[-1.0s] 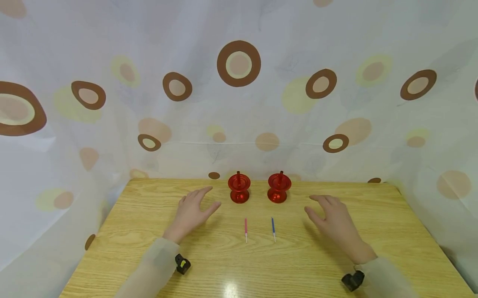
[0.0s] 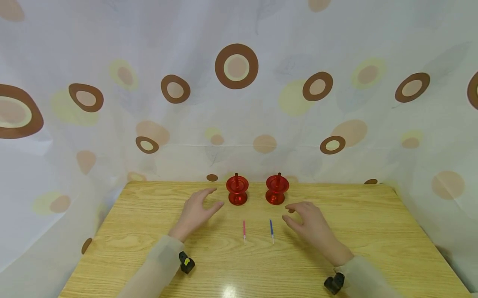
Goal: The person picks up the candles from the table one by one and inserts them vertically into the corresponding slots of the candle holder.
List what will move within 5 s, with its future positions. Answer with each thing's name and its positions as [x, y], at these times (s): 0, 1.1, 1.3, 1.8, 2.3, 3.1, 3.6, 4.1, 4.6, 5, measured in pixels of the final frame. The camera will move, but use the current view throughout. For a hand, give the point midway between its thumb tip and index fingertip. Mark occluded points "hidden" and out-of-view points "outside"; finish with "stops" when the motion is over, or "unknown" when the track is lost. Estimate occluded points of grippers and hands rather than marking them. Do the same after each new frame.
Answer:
left hand: [226, 193] [234, 186] [236, 186] [238, 184] [241, 184] stops
right hand: [288, 210] [272, 215] [269, 216] [263, 219] [257, 223] [252, 226] [249, 228] [249, 231] stops

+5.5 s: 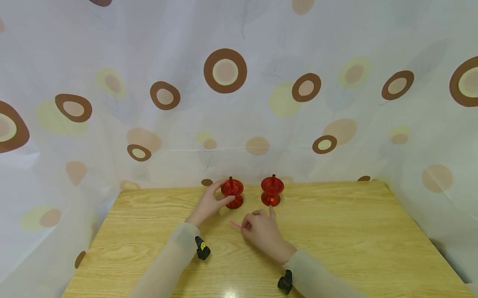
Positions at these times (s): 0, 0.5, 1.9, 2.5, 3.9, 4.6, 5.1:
pink birthday candle: [238, 227] [239, 210] [239, 194] [240, 191] [234, 182] [232, 178] [231, 175]
right hand: [249, 226] [249, 213] [245, 193] [245, 189] [239, 179] [236, 176] [236, 174]

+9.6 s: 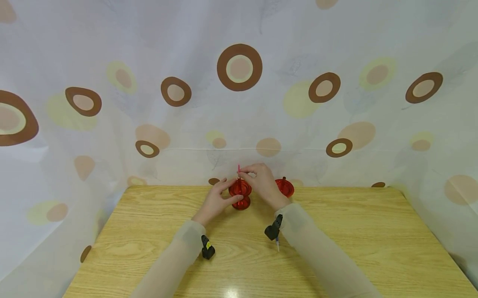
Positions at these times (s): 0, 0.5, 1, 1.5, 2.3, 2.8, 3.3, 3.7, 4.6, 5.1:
left hand: [245, 185] [244, 185] [245, 185] [246, 185] [241, 187] [237, 190] [241, 199] [248, 207] [260, 216] [268, 225]
right hand: [244, 173] [244, 174] [244, 175] [247, 174] [254, 182] [261, 188] [270, 195] [278, 199] [289, 202] [295, 201]

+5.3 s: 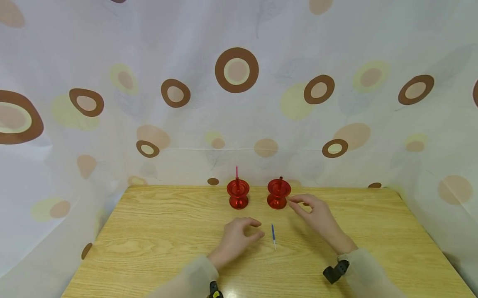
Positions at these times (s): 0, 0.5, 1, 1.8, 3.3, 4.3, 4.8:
blue birthday candle: [273, 235] [273, 235] [273, 235] [274, 235] [273, 233] [271, 230] [273, 214]
left hand: [267, 225] [271, 228] [277, 232] [279, 234] [274, 235] [271, 231] [273, 216]
right hand: [293, 199] [297, 199] [298, 198] [294, 190] [288, 186] stops

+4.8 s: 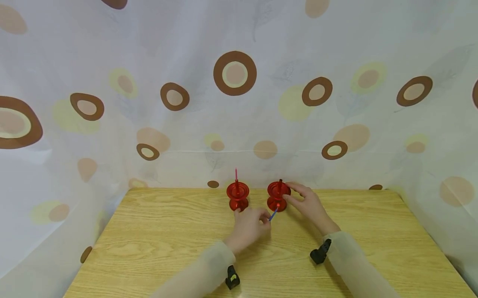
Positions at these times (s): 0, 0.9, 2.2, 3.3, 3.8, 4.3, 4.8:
blue birthday candle: [273, 216] [272, 192] [277, 177] [280, 171] stops
left hand: [273, 219] [277, 193] [283, 176] [285, 171] stops

